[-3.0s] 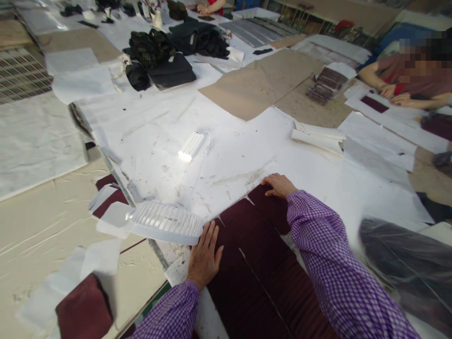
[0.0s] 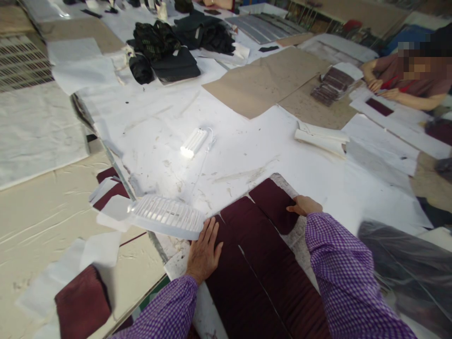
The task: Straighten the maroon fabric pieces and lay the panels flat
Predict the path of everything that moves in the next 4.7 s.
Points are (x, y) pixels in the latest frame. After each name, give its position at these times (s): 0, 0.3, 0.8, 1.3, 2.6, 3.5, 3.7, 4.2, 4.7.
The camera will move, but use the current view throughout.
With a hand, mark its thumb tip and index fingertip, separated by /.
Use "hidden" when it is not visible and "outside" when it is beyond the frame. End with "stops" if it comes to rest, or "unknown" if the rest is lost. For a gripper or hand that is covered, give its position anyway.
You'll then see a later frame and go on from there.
right hand: (288, 206)/(293, 204) (282, 196)/(284, 189) (271, 191)/(270, 185) (271, 190)/(269, 182) unknown

